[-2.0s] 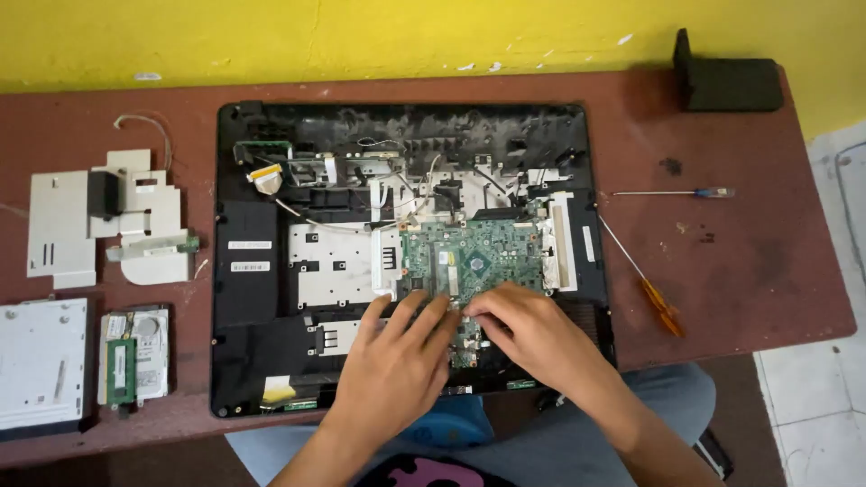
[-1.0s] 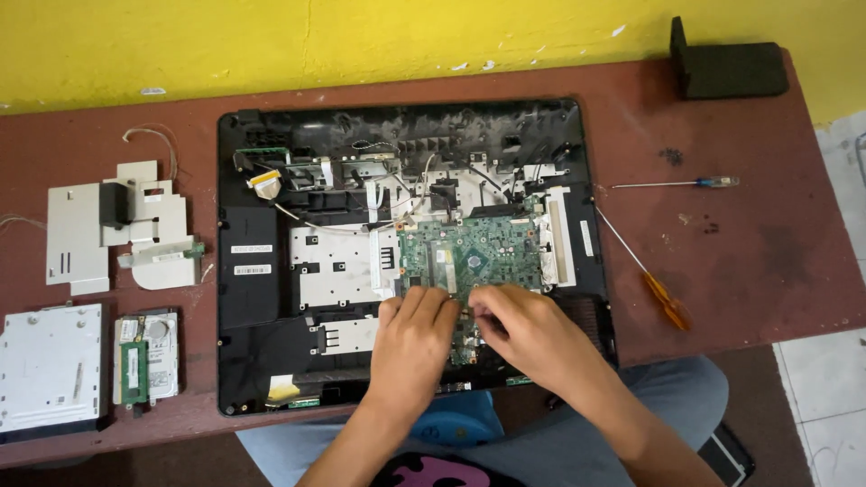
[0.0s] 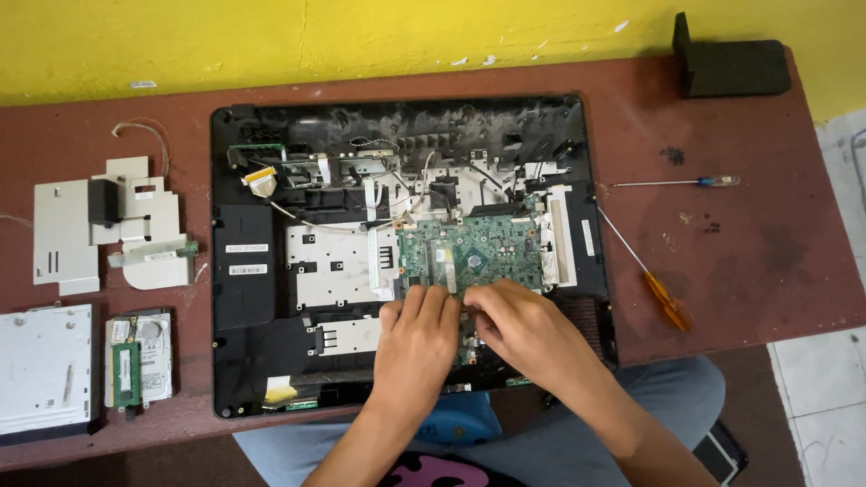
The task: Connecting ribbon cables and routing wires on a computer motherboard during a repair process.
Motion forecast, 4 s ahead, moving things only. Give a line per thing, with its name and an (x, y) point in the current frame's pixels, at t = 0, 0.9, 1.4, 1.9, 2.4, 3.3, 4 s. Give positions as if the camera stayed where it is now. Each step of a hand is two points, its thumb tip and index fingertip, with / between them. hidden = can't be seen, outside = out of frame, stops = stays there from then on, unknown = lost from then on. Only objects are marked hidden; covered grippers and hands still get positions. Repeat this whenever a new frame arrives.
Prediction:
right hand: (482, 317)/(473, 307) (476, 314)/(476, 312) (479, 311)/(479, 314) (478, 313)/(477, 312) (478, 318)/(478, 315) (487, 321)/(476, 313) (462, 317)/(464, 309)

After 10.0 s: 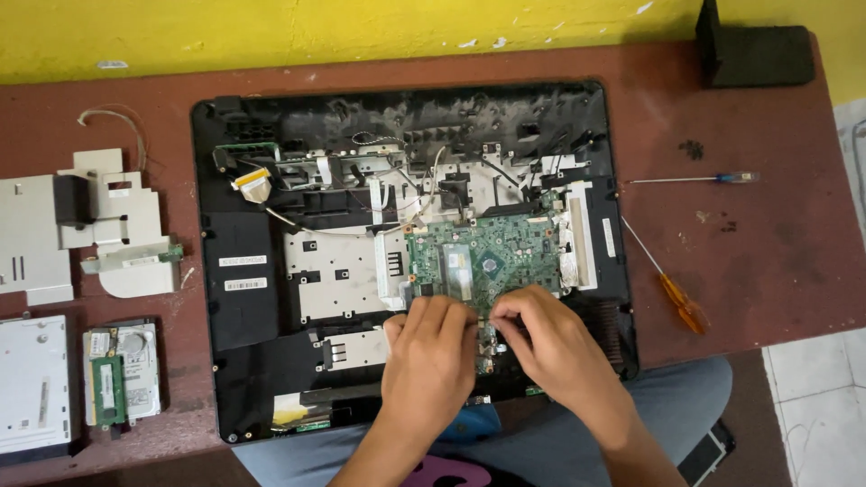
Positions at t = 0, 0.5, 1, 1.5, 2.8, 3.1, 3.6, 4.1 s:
thin black wire with small plug: (483, 321) (481, 316) (481, 316) (475, 313) (466, 316) (469, 317) (454, 305) (454, 305)
left hand: (470, 325)/(471, 327) (466, 320)/(468, 326) (464, 319)/(464, 329) (467, 344)/(463, 332) (460, 342)/(462, 334) (463, 341)/(461, 328) (449, 325)/(456, 303) (444, 307)/(434, 278)
right hand: (495, 325)/(499, 319) (493, 328)/(493, 317) (491, 326)/(489, 311) (487, 326)/(488, 302) (484, 324)/(481, 316) (506, 347)/(506, 326) (580, 362)/(579, 354) (579, 360)/(574, 350)

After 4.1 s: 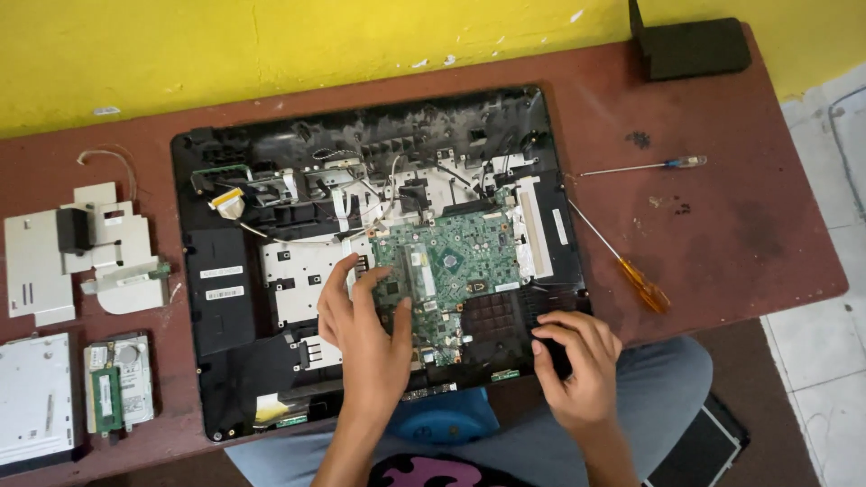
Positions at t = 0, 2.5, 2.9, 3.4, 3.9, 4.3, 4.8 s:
left hand: (404, 301)/(391, 275) (390, 405)/(386, 398) (394, 403)/(387, 395) (398, 401)/(391, 389) (430, 328)/(412, 316) (462, 197)/(460, 191) (448, 206)/(456, 204)
right hand: (536, 342)/(532, 334) (490, 199)/(494, 193) (490, 196)/(495, 173) (489, 192)/(484, 182) (486, 200)/(486, 186) (493, 198)/(485, 178) (491, 198)/(488, 184)

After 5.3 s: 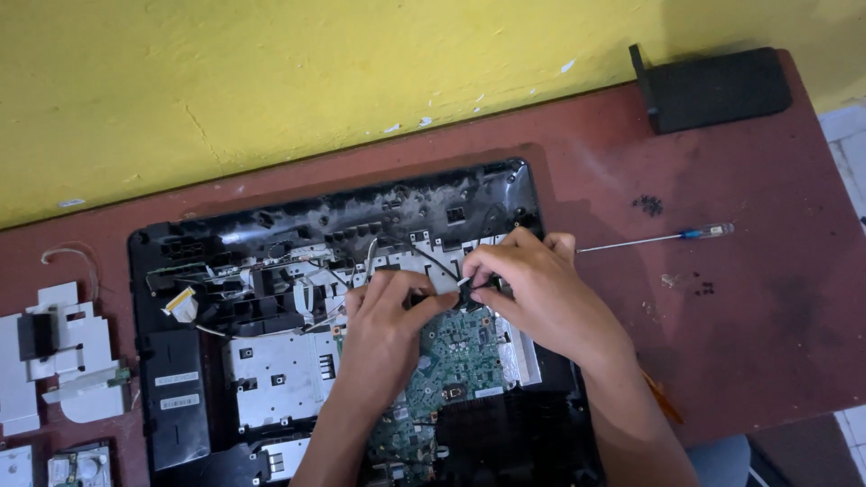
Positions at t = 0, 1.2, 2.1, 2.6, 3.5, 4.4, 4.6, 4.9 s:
left hand: (410, 311)/(453, 300) (445, 301)/(455, 291) (444, 306)/(450, 297) (436, 294)/(450, 296) (442, 303)/(443, 295) stops
right hand: (475, 298)/(470, 287) (475, 303)/(473, 290) (478, 306)/(483, 298) (477, 303)/(466, 276) (484, 274)/(476, 252) (479, 297)/(481, 295) stops

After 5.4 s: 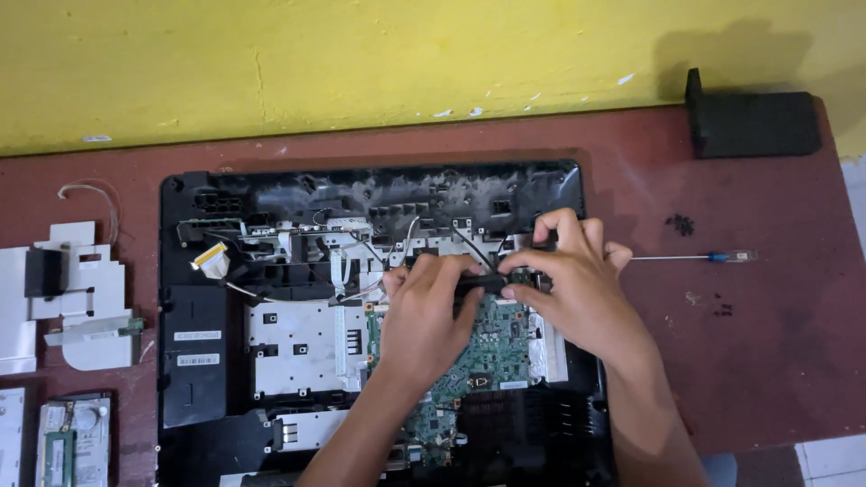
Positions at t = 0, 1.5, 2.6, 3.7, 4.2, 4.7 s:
black cable with white connector: (476, 252) (478, 253) (480, 252) (482, 250) (492, 249) (502, 238)
left hand: (475, 292)/(476, 276) (461, 289)/(472, 281) (460, 318)/(469, 273) (469, 344)/(490, 298) (469, 346)/(490, 297) (476, 344)/(491, 298)
right hand: (509, 294)/(511, 278) (517, 296)/(520, 285) (521, 314)/(490, 307) (495, 273)/(507, 272) (509, 276)/(515, 275) (492, 261)/(498, 251)

